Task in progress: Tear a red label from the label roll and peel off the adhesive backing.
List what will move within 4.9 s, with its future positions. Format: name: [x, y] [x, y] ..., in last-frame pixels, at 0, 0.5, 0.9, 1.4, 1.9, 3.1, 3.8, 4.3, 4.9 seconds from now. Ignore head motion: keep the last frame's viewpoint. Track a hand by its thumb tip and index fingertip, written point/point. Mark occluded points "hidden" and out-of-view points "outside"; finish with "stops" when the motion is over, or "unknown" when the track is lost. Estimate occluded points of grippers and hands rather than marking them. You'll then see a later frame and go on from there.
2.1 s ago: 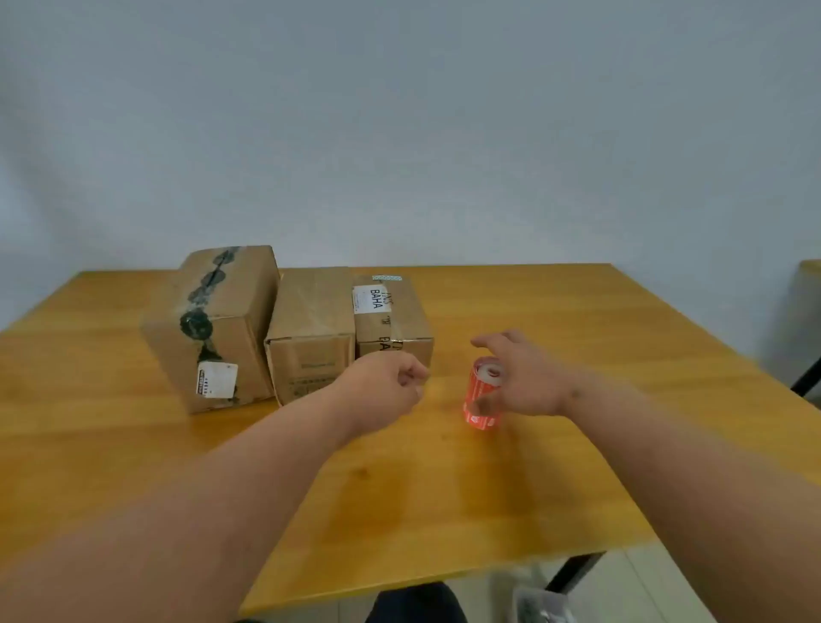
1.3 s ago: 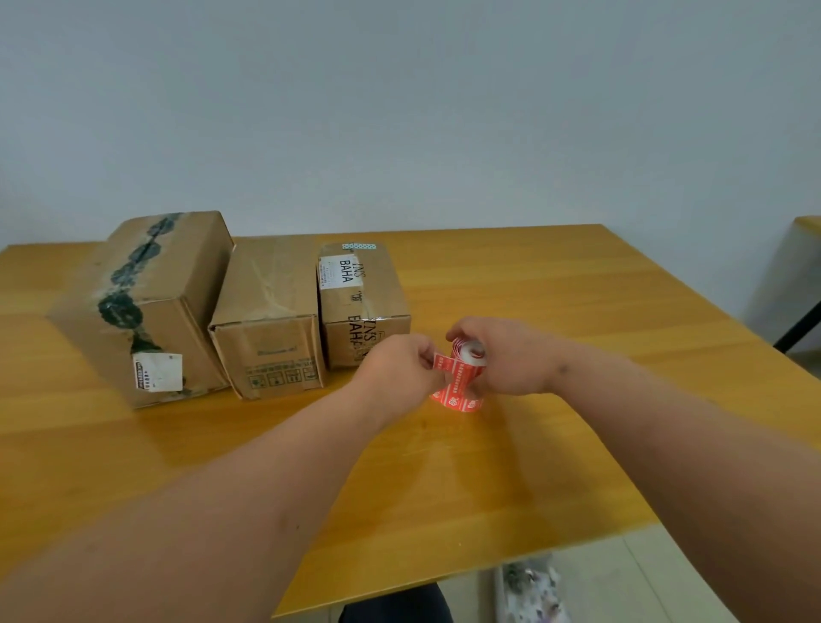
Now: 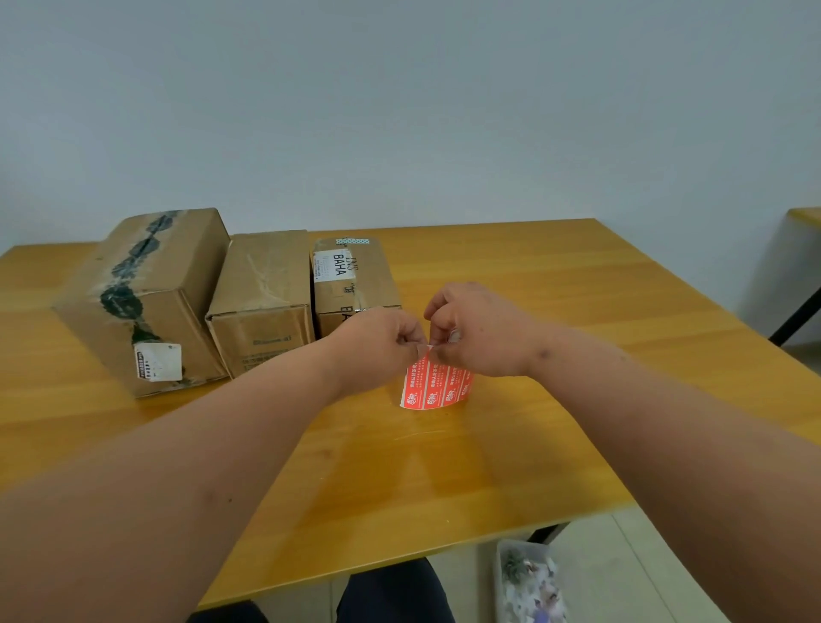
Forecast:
red label: [414, 382] [414, 379] [413, 379] [413, 369] [414, 375] [413, 366] [415, 360] [416, 355] [421, 352]

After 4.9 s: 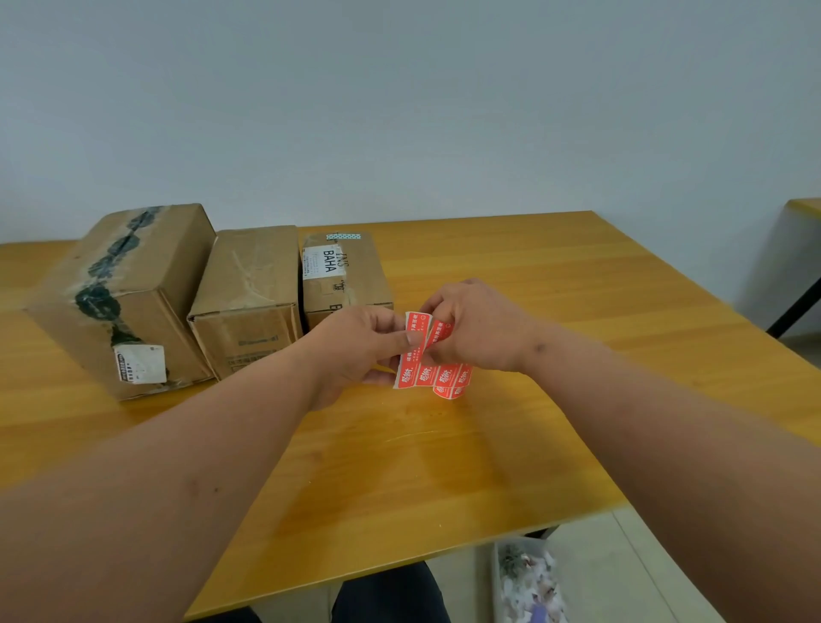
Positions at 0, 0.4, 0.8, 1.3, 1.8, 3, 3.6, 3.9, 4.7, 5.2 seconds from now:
red label: [412, 351] [409, 356] [407, 352] [410, 350] [407, 350] [405, 346] [405, 345] [400, 342] [381, 335] [376, 343]
left hand: [422, 340]/[425, 345] [419, 344]/[428, 345] [416, 341]/[423, 343] [418, 352]/[419, 350] [417, 346]/[420, 345] [411, 353]/[409, 357] [412, 358]/[410, 352] [410, 353]/[408, 354] [391, 349]/[392, 347] [377, 350]/[381, 358]
right hand: [419, 354]/[420, 347] [417, 353]/[417, 353] [415, 357]/[424, 344] [413, 363]/[417, 352] [409, 371]/[410, 357] [406, 367]/[411, 360] [409, 365]/[417, 360] [412, 363]/[418, 360] [412, 369]/[416, 363] [398, 345]/[404, 291]

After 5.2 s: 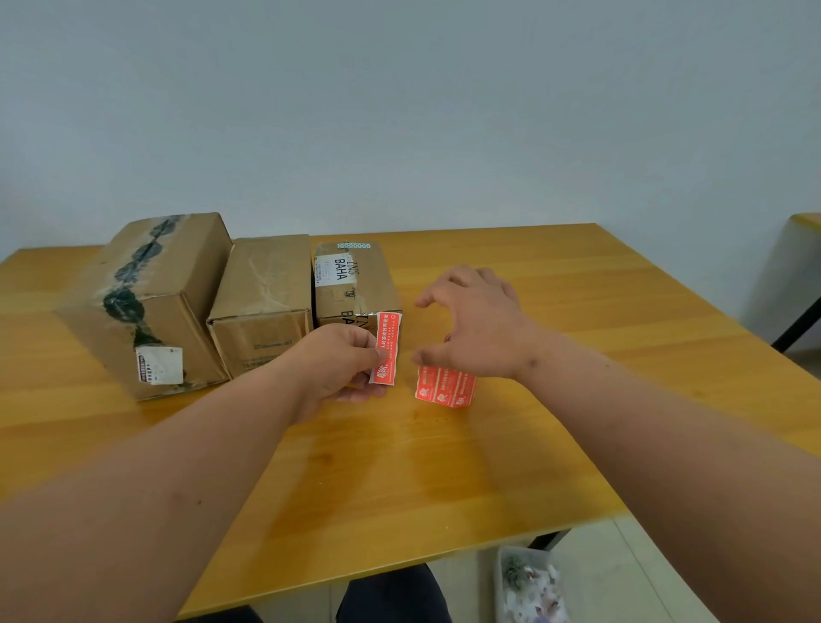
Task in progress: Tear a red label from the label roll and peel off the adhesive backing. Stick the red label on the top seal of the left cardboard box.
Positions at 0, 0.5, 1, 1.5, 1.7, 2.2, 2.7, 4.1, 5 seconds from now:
red label: [386, 348] [357, 373] [301, 400] [303, 398] [303, 401] [294, 354] [291, 355] [261, 338] [109, 246]
white backing paper strip: hidden hidden hidden hidden hidden [370, 364] [364, 415] stops
left hand: [387, 355]/[391, 363] [359, 358]/[360, 357] [320, 365]/[321, 369] [314, 362]/[317, 367] [319, 365]/[319, 369] [273, 349]/[279, 351] [262, 329]/[276, 327] [253, 349]/[264, 345] [116, 258]/[122, 267]
right hand: [408, 350]/[414, 299] [360, 332]/[369, 346] [323, 363]/[324, 375] [303, 365]/[310, 376] [305, 366]/[309, 378] [384, 354]/[404, 368] [404, 342]/[402, 353] [274, 313]/[272, 315] [116, 216]/[100, 222]

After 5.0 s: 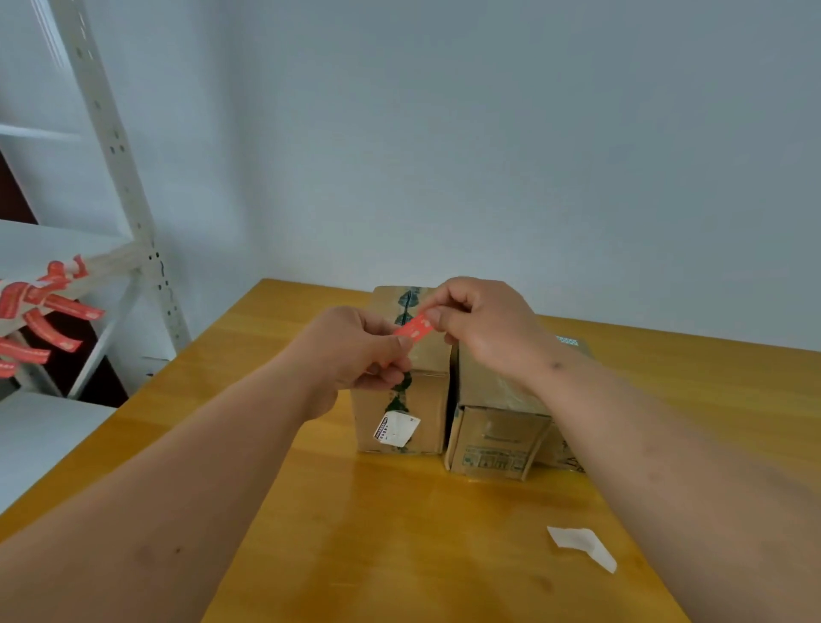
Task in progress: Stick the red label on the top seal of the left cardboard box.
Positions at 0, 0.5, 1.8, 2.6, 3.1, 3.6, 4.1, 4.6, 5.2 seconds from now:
red label: [413, 330] [405, 307] [399, 350] [451, 374] [402, 404] [394, 417] [392, 420] [399, 421] [399, 430]
large cardboard box with dark-patterned tape: [405, 379] [405, 379] [335, 434] [405, 515] [413, 516] stops
left hand: [415, 341]/[412, 346] [382, 332]/[354, 310] [301, 372]/[299, 358] [379, 462]/[374, 413] [353, 354]/[367, 392] [387, 403]/[361, 430] [367, 422]/[357, 427] [376, 418]/[363, 416] [376, 423]/[362, 414]
right hand: [429, 308]/[415, 310] [432, 291]/[426, 296] [427, 333]/[420, 337] [494, 364]/[480, 378] [433, 386]/[429, 386] [426, 391]/[421, 391] [423, 399]/[429, 363] [436, 398]/[428, 403] [428, 413]/[426, 410]

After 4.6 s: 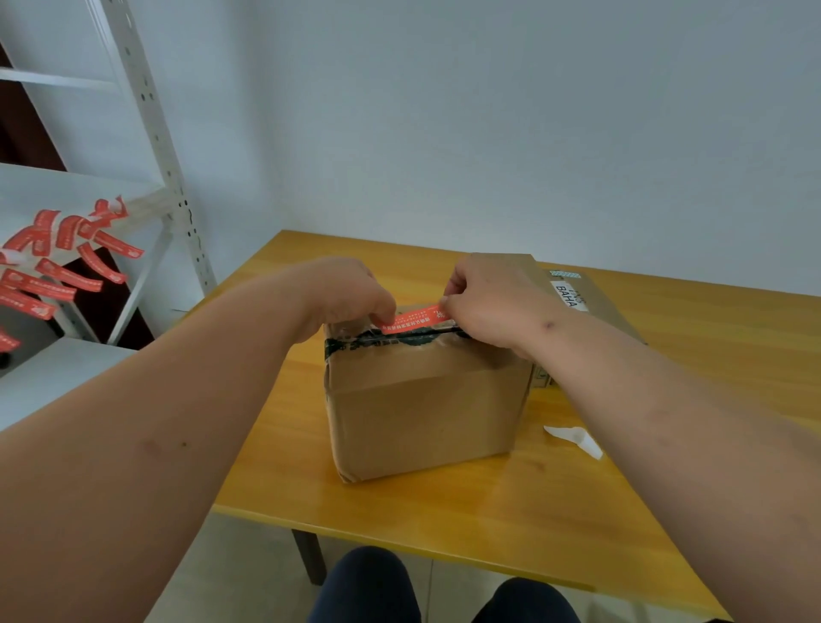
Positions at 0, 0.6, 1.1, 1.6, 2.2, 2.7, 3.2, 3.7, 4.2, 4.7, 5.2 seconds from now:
red label: [414, 320] [415, 328] [414, 333] [414, 333] [413, 334] [420, 336] [420, 335] [422, 335] [419, 334] [413, 324] hidden
large cardboard box with dark-patterned tape: [426, 392] [426, 392] [426, 392] [426, 392] [426, 392] [426, 392] [426, 392] [426, 392] [426, 392] [425, 392] [354, 419]
left hand: [394, 315]/[383, 318] [395, 321]/[382, 318] [394, 326]/[377, 325] [394, 327]/[377, 325] [391, 329]/[374, 327] [380, 339]/[376, 327] [407, 319]/[387, 321] [392, 343]/[395, 324] [395, 335]/[387, 319] [401, 393]/[391, 312] [310, 323]/[292, 358]
right hand: [447, 298]/[439, 305] [439, 312]/[438, 309] [444, 315]/[438, 314] [442, 313]/[435, 311] [441, 317]/[439, 313] [466, 313]/[449, 304] [457, 317]/[447, 308] [449, 329]/[443, 312] [456, 318]/[447, 309] [453, 381]/[446, 317] [416, 396]/[422, 297]

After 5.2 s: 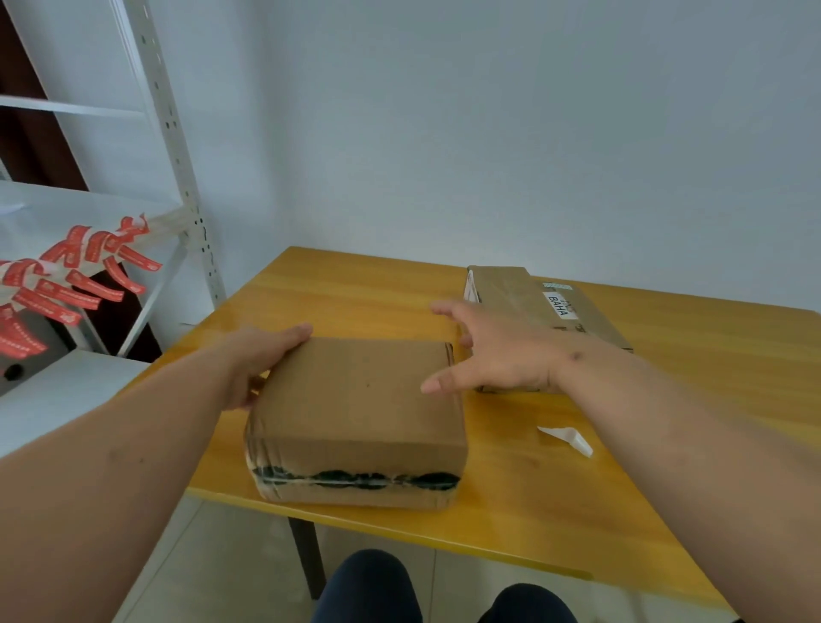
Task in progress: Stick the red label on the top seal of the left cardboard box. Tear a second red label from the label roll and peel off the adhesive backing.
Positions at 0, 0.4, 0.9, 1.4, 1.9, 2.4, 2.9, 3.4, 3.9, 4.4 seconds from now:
roll of red labels: [681, 409] [681, 409] [681, 409] [681, 409] [681, 409] [681, 409] [681, 409] [681, 409] [684, 426] [680, 422]
large cardboard box with dark-patterned tape: [359, 417] [358, 403] [383, 353] [393, 355] [389, 343] [404, 366] [419, 359] stops
left hand: [320, 327]/[302, 360] [320, 304]/[301, 336] [327, 308]/[320, 307] [366, 324]/[351, 307] [366, 306]/[337, 303] [346, 285]/[354, 309] [418, 252]/[417, 248] [620, 341]/[629, 345] [638, 406]/[641, 404] [648, 398]/[648, 388]
right hand: [417, 389]/[423, 303] [403, 413]/[400, 320] [423, 374]/[419, 311] [423, 380]/[414, 315] [423, 301]/[419, 281] [411, 332]/[414, 289] [537, 301]/[531, 302] [662, 369]/[647, 362] [665, 405]/[650, 389] [658, 397]/[657, 400]

